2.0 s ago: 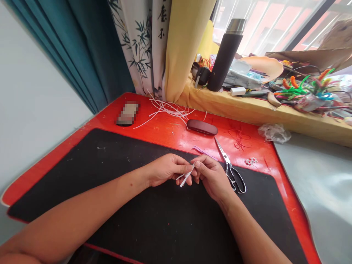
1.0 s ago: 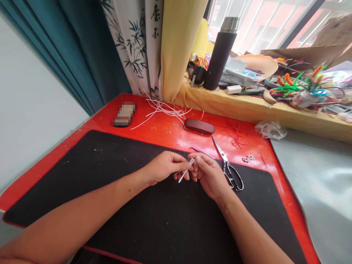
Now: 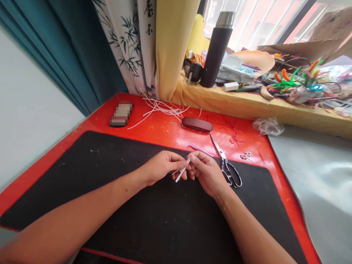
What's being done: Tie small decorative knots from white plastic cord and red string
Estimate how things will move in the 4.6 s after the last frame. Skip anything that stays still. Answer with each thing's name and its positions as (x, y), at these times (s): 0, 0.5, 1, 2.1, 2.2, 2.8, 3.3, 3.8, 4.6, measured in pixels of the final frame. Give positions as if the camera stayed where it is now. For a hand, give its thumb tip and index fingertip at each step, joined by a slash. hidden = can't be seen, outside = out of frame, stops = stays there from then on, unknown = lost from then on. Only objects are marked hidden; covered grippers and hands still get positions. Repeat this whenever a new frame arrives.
small bundle of white plastic cord: (184, 169) (183, 168) (182, 167) (183, 164) (183, 165) (184, 162) (184, 162) (185, 161) (186, 158)
left hand: (193, 164)/(191, 171) (193, 162)/(189, 170) (192, 163)/(189, 172) (190, 161)/(186, 169) (191, 163)/(186, 170) (192, 166)/(188, 171) (190, 166)/(185, 174) (187, 164)/(185, 172) (188, 161)/(182, 174)

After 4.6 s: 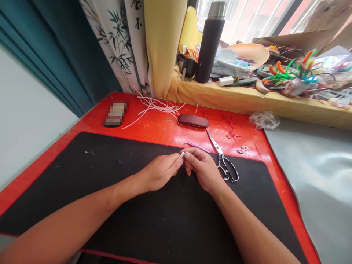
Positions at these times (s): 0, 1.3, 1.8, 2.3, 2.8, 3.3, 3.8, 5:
left hand: (184, 158)/(178, 171) (184, 157)/(176, 173) (184, 159)/(177, 174) (186, 159)/(179, 175) (186, 160)/(180, 174) (183, 155)/(175, 171) (178, 159)/(173, 163) (179, 160)/(173, 164)

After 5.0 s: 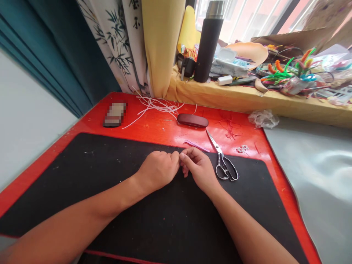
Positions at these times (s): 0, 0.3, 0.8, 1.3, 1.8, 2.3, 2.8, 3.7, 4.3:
small bundle of white plastic cord: (180, 155) (178, 158) (177, 163) (178, 163) (177, 166) (177, 167) (177, 167) (180, 167) (181, 168)
left hand: (179, 160)/(173, 163) (179, 160)/(173, 164) (183, 155)/(179, 168) (184, 159)/(182, 171) (184, 160)/(181, 171) (186, 161)/(183, 171) (186, 162)/(184, 172) (187, 162)/(183, 173) (187, 164)/(185, 174)

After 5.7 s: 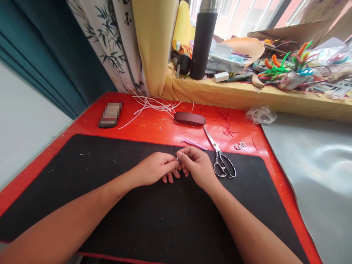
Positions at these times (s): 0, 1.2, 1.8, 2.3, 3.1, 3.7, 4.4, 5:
small bundle of white plastic cord: (177, 161) (176, 166) (176, 170) (177, 165) (177, 166) (177, 167) (177, 167) (176, 162)
left hand: (181, 164)/(179, 173) (184, 164)/(181, 175) (181, 168)/(179, 182) (184, 162)/(180, 174) (184, 163)/(180, 174) (185, 163)/(180, 174) (183, 164)/(181, 174) (183, 160)/(180, 171)
right hand: (177, 152)/(179, 159) (180, 153)/(176, 157) (180, 157)/(177, 159) (181, 153)/(176, 156) (179, 153)/(177, 156) (179, 153)/(178, 157) (178, 153)/(178, 157) (181, 151)/(176, 152)

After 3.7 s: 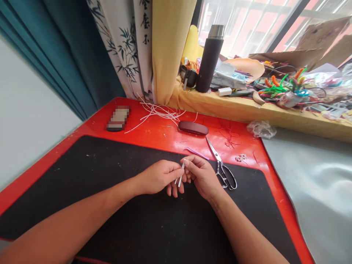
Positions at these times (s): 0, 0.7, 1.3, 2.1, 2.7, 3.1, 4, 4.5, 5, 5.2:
small bundle of white plastic cord: (181, 175) (180, 174) (180, 169) (181, 173) (180, 168) stops
left hand: (189, 171)/(183, 182) (187, 172)/(184, 182) (186, 168)/(183, 179) (188, 171)/(183, 181) (183, 168)/(182, 179) (183, 169)/(184, 178) (180, 173)/(177, 179) (178, 176)/(174, 182) stops

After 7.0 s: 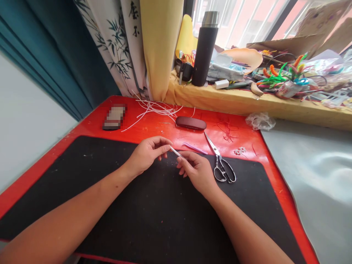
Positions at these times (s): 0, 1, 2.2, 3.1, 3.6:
left hand: (173, 148)/(172, 146) (175, 151)/(174, 148) (174, 151)/(173, 151) (175, 156)/(174, 150) (175, 155)/(174, 151)

